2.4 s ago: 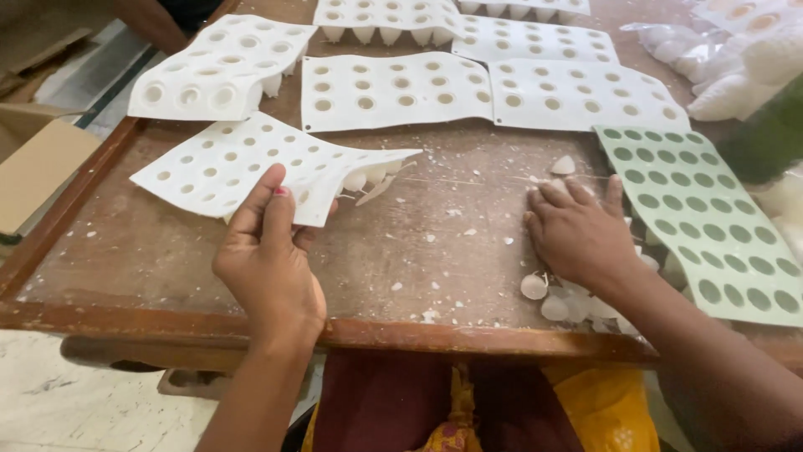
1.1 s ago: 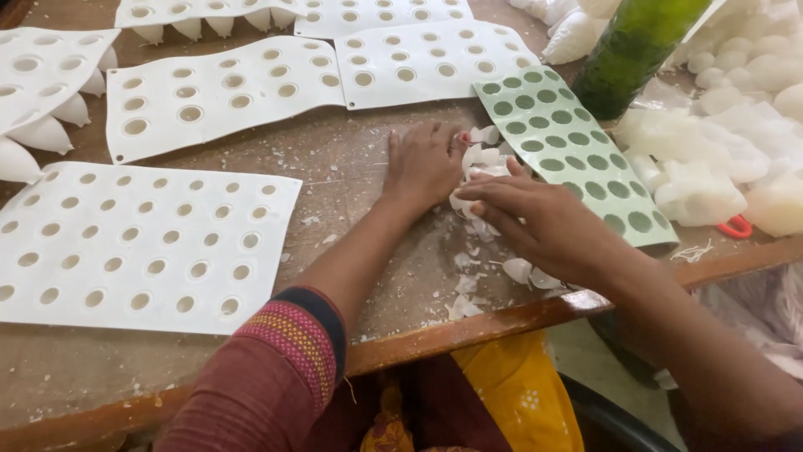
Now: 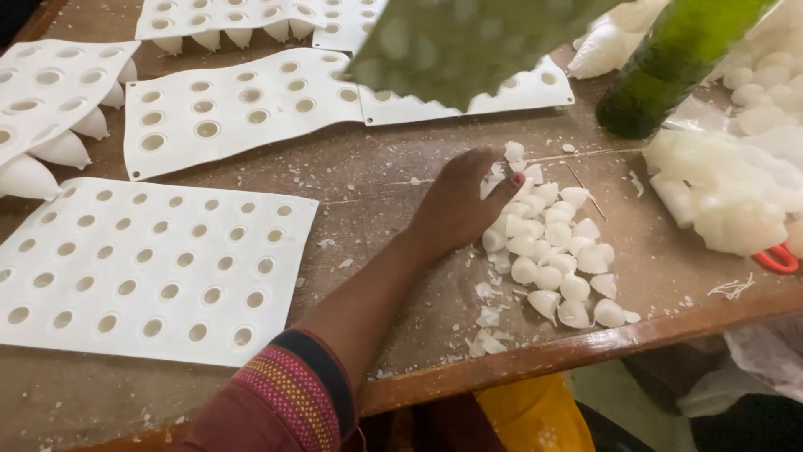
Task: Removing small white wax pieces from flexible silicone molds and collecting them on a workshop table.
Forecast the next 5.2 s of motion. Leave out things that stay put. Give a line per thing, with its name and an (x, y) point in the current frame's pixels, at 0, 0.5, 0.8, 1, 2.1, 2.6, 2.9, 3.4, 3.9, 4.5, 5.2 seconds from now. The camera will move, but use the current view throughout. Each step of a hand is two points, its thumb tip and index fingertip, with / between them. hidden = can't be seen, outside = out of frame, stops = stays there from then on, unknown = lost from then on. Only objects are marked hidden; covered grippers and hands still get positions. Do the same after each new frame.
pile of small white wax cones: (552, 245) (550, 245) (549, 247) (552, 252) (541, 248) (534, 235) (531, 226) (534, 226) (532, 226) (531, 226) (516, 218)
thin metal needle: (586, 191) (586, 191) (586, 191) (586, 191) (666, 232) (663, 227) (662, 224) (659, 220) (656, 220) (679, 296) (679, 296)
flat translucent wax slab: (738, 211) (738, 211) (738, 211) (738, 211) (738, 211) (738, 211) (739, 224) (735, 192) (741, 197) (750, 218) (750, 218)
left hand: (518, 180)/(497, 149) (503, 174)/(492, 157) (507, 174)/(492, 160) (506, 174)/(493, 160) (509, 173)/(497, 164) (531, 211)/(503, 174) (525, 204)/(499, 166) (526, 202)/(499, 165) (524, 202)/(498, 164) (527, 199)/(501, 163) (571, 355)/(583, 197)

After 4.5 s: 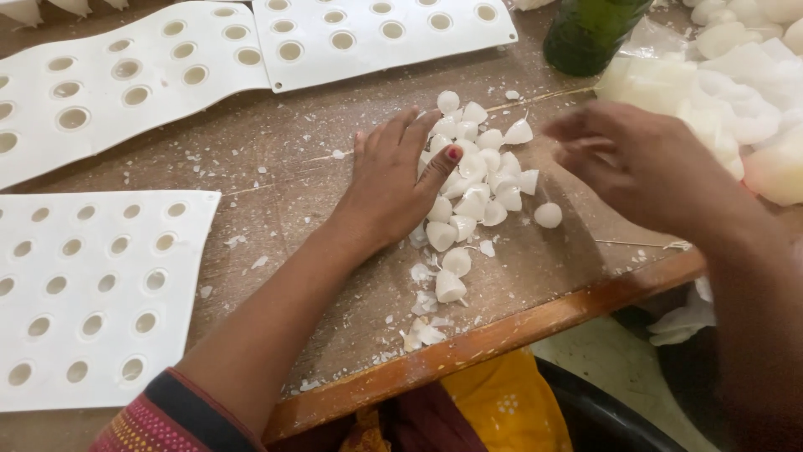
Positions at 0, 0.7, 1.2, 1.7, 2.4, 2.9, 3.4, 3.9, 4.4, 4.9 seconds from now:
white silicone mold with many small cavities: (78, 296) (78, 296) (78, 296) (78, 296) (78, 296) (68, 285) (122, 258) (148, 271) (153, 274) (153, 277)
pile of small white wax cones: (474, 182) (453, 176) (479, 199) (460, 208) (496, 246) (499, 199) stops
left hand: (456, 153)/(433, 112) (507, 329)/(516, 146) (475, 268)/(467, 121) (428, 122)/(387, 83) (463, 124)/(481, 118) outside (183, 157)/(191, 150) (199, 185)/(190, 168) (167, 161)/(180, 155) (185, 162)/(200, 156)
right hand: (563, 162)/(557, 144) (487, 109)/(466, 96) (492, 137)/(469, 122) (473, 82)/(449, 66) (526, 145)/(502, 153) (197, 184)/(199, 169) (219, 174)/(228, 168) (226, 164)/(228, 159) (229, 159)/(232, 160) (207, 171)/(229, 175)

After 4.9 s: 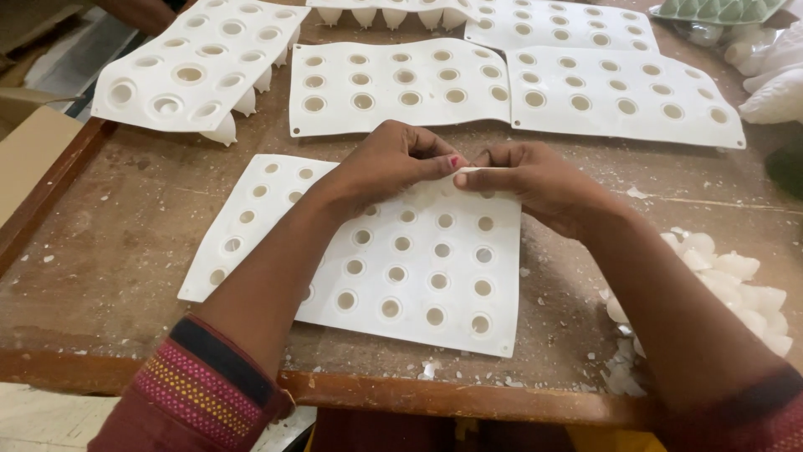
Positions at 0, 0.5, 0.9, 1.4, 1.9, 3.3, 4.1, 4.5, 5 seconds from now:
small white wax cone: hidden hidden hidden hidden hidden (496, 179) (491, 196) (526, 213) (568, 234)
left hand: (457, 171)/(458, 168) (475, 205)/(463, 185) (471, 210)/(462, 184) (469, 212)/(455, 191) (471, 212)/(458, 189) (483, 197)/(465, 178) (482, 198)/(459, 189) (476, 201)/(460, 178) (480, 182)/(469, 183)
right hand: (464, 182)/(472, 190) (510, 177)/(501, 174) (497, 191)/(486, 192) (496, 187)/(492, 188) (500, 187)/(489, 182) (497, 171)/(488, 167) (485, 194)/(482, 178) (542, 190)/(537, 183) (511, 201)/(498, 202)

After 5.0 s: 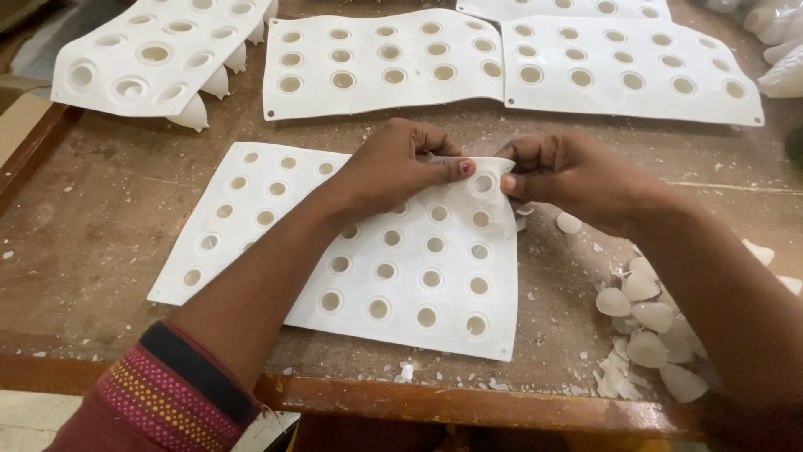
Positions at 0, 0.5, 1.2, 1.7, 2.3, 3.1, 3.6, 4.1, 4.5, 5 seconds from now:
white silicone mold with many small cavities: (345, 246) (344, 244) (342, 246) (343, 243) (341, 246) (343, 244) (338, 216) (340, 222) stops
left hand: (470, 167)/(459, 169) (468, 154)/(451, 168) (466, 151)/(453, 158) (469, 157)/(453, 155) (472, 202)/(458, 186) (467, 173)/(468, 172) (435, 107)/(414, 98) (462, 124)/(439, 118) (462, 132)/(447, 130) (464, 130)/(447, 128)
right hand: (504, 187)/(491, 189) (495, 174)/(489, 160) (511, 199)/(518, 196) (508, 194)/(509, 185) (498, 188)/(500, 186) (487, 186)/(480, 183) (474, 196)/(480, 200) (478, 178)/(476, 174) (473, 159)/(476, 175) (468, 188)/(475, 163)

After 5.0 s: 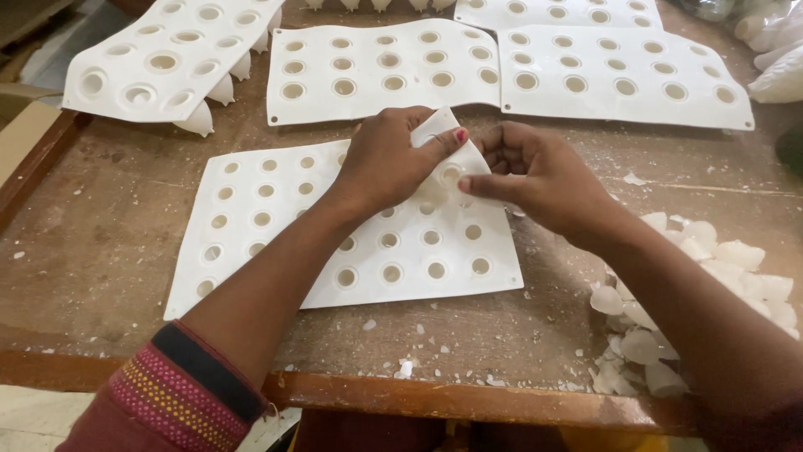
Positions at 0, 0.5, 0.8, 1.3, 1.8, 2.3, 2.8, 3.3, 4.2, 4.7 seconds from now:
left hand: (465, 136)/(449, 134) (465, 139)/(445, 136) (476, 143)/(459, 139) (462, 178)/(448, 173) (459, 168)/(452, 159) (446, 201)/(437, 170) (439, 188)/(432, 177) (457, 208)/(435, 171) (457, 185)/(434, 171) (455, 163)/(437, 155)
right hand: (468, 192)/(475, 168) (472, 174)/(475, 178) (459, 190)/(468, 180) (471, 206)/(468, 198) (473, 195)/(468, 192) (468, 202)/(486, 163) (477, 180)/(496, 134) (484, 175)/(479, 140) (486, 188)/(476, 162) (486, 182)/(484, 167)

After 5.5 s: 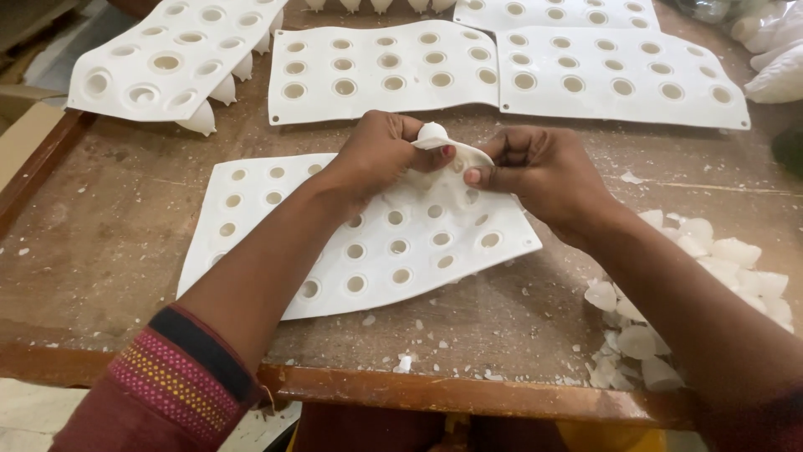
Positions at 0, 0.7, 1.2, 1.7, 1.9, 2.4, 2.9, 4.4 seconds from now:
white silicone mold with many small cavities: (355, 232) (360, 231) (358, 235) (360, 237) (362, 241) (369, 242) (367, 242) (360, 249)
right hand: (472, 178)/(473, 177) (477, 174)/(474, 171) (478, 176)/(464, 172) (465, 198)/(465, 178) (466, 199)/(471, 181) (470, 190)/(474, 180) (462, 187)/(471, 156) (483, 164)/(486, 189)

